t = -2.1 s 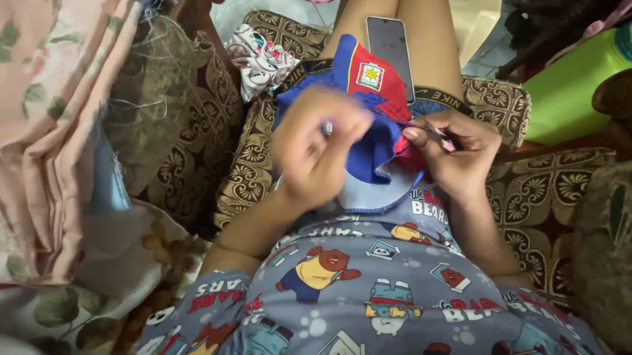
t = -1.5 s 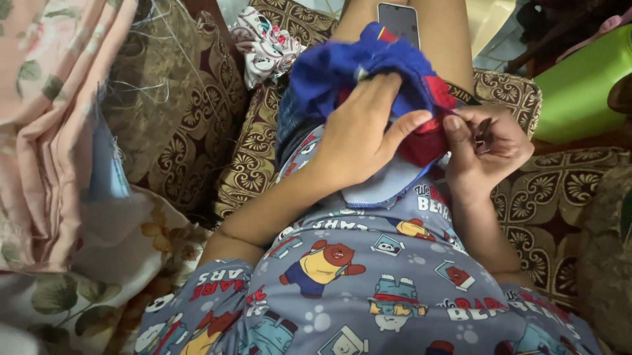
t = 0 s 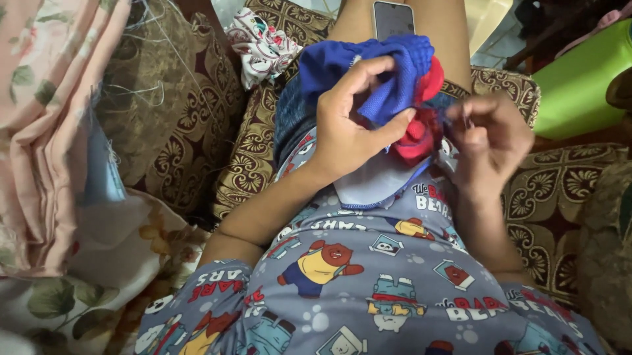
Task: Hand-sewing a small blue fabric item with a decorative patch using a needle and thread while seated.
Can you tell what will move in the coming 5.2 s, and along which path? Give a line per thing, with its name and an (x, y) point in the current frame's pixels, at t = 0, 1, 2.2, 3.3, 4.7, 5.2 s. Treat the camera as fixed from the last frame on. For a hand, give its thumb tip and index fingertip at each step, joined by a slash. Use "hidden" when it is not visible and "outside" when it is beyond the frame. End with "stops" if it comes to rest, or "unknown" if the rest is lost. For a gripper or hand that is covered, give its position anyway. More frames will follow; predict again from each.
blue and red fabric cap with patch: (380, 104) (378, 102) (383, 112) (380, 107) (370, 114) (370, 112)
pink thread snips: (466, 120) (435, 125) (461, 136) (445, 127) (444, 154) (425, 141)
left hand: (411, 110)/(395, 69) (407, 114)/(390, 66) (417, 121)/(413, 87) (407, 107)/(396, 77) (383, 125)/(398, 124) (361, 112)/(341, 102)
right hand: (465, 120)/(462, 107) (428, 128)/(434, 127) (437, 114)/(436, 120) (418, 123)/(442, 92) (449, 175)/(439, 144) (399, 130)/(405, 130)

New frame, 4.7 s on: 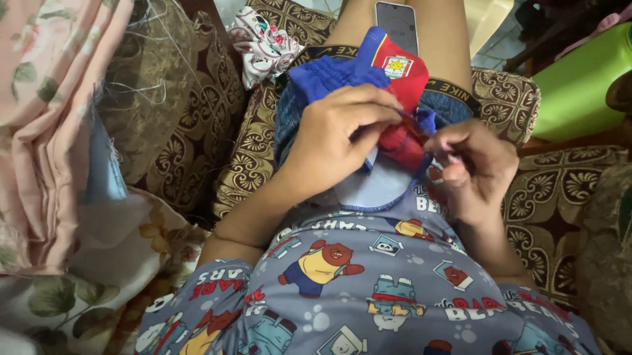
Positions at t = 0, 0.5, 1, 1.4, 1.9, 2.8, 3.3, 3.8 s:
pink thread snips: (446, 154) (427, 142) (432, 138) (434, 135) (429, 138) (428, 139) (429, 140) (432, 142)
left hand: (386, 125)/(401, 124) (365, 111)/(346, 101) (287, 124)/(297, 152) (258, 123)/(263, 138) (240, 150)/(245, 163) (243, 167)/(246, 176) (331, 230)/(319, 235) (323, 261)/(307, 256)
right hand: (452, 175)/(441, 144) (401, 130)/(408, 130) (406, 122)/(412, 119) (402, 123)/(412, 122) (401, 125)/(408, 125) (399, 127)/(404, 126) (399, 126)/(405, 128) (398, 133)/(407, 130)

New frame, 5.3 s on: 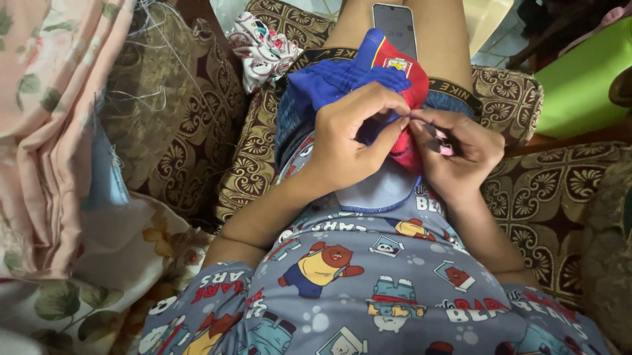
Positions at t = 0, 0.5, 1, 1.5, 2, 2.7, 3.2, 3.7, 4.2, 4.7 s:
pink thread snips: (440, 140) (441, 145) (440, 139) (423, 146) (425, 138) (426, 138) (426, 138) (453, 152) (529, 137) (528, 147)
left hand: (406, 117)/(410, 110) (396, 114)/(389, 98) (385, 137)/(401, 137) (379, 123)/(396, 114) (390, 129)/(401, 116) (388, 127)/(404, 115) (391, 129)/(409, 119) (392, 133)/(414, 121) (389, 111)/(377, 90) (398, 106)/(396, 102)
right hand: (410, 119)/(414, 114) (415, 124)/(420, 118) (409, 124)/(423, 125) (408, 149)/(417, 150) (410, 135)/(418, 142) (408, 134)/(419, 138) (409, 133)/(420, 140) (401, 152)/(434, 150) (442, 121)/(485, 143) (432, 124)/(480, 147)

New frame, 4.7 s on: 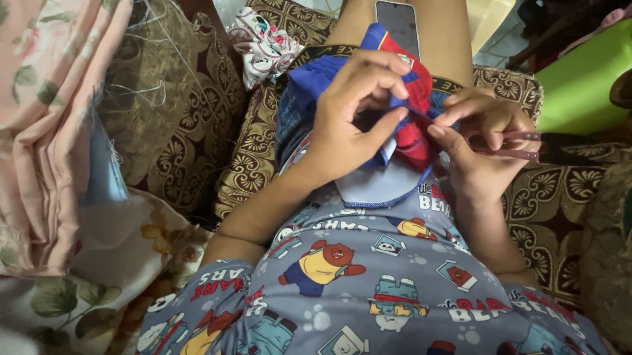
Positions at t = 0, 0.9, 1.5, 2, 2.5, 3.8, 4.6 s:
pink thread snips: (531, 147) (533, 161) (460, 181) (510, 159) (460, 153) (430, 129) (431, 130)
left hand: (402, 103)/(400, 99) (407, 105)/(405, 106) (405, 114)/(412, 113) (396, 121)/(411, 134) (387, 114)/(408, 112) (391, 121)/(404, 107) (394, 120)/(410, 107)
right hand: (435, 122)/(483, 146) (441, 115)/(474, 143) (418, 117)/(452, 163) (435, 105)/(466, 141) (455, 185)/(453, 150) (414, 127)/(424, 130) (415, 129)/(426, 132)

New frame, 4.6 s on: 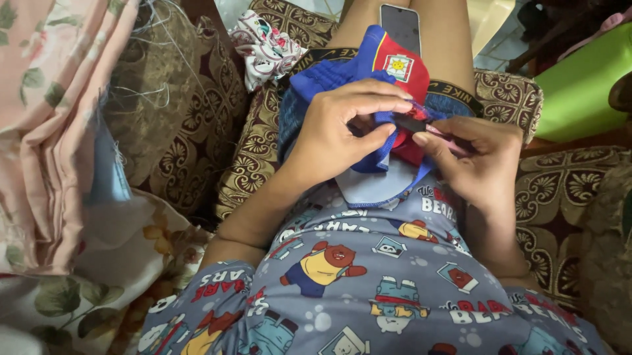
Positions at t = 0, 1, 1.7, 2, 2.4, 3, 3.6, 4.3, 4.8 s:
pink thread snips: (433, 132) (429, 133) (432, 133) (433, 134) (436, 136) (460, 153) (458, 171) (492, 162) (455, 147)
left hand: (396, 123)/(412, 109) (394, 123)/(413, 108) (395, 124)/(416, 106) (400, 125)/(421, 111) (401, 125)/(421, 108) (412, 131)/(404, 109) (413, 119)/(396, 55) (404, 123)/(409, 118) (386, 123)/(407, 120)
right hand: (417, 132)/(428, 134) (414, 130)/(423, 138) (416, 133)/(426, 137) (418, 130)/(425, 135) (426, 128)/(432, 141) (413, 121)/(447, 155) (417, 123)/(461, 167) (426, 112)/(459, 154) (463, 182)/(457, 144)

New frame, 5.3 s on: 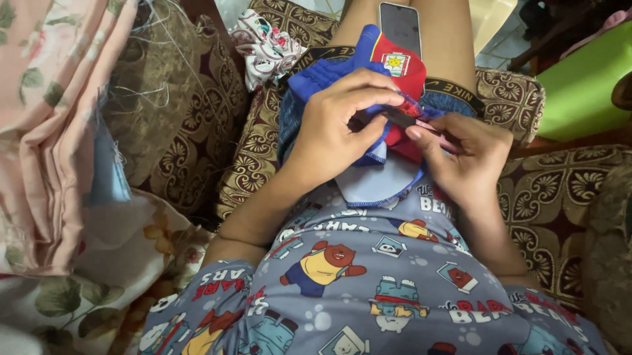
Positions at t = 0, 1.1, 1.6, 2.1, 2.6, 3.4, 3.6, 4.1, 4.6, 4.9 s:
pink thread snips: (423, 127) (432, 132) (431, 132) (430, 131) (435, 132) (471, 121) (465, 129) (473, 161) (441, 176) (502, 165)
left hand: (384, 112)/(402, 104) (392, 115)/(410, 104) (394, 117)/(413, 107) (391, 117)/(413, 104) (388, 118)/(412, 91) (394, 121)/(418, 77) (403, 122)/(424, 78) (406, 118)/(382, 32) (399, 123)/(411, 58) (407, 123)/(417, 112)
right hand: (412, 127)/(424, 136) (416, 125)/(431, 140) (416, 125)/(430, 139) (414, 128)/(432, 138) (416, 126)/(434, 133) (484, 133)/(461, 140) (403, 138)/(448, 143) (412, 127)/(450, 158) (421, 124)/(444, 159) (436, 119)/(464, 154)

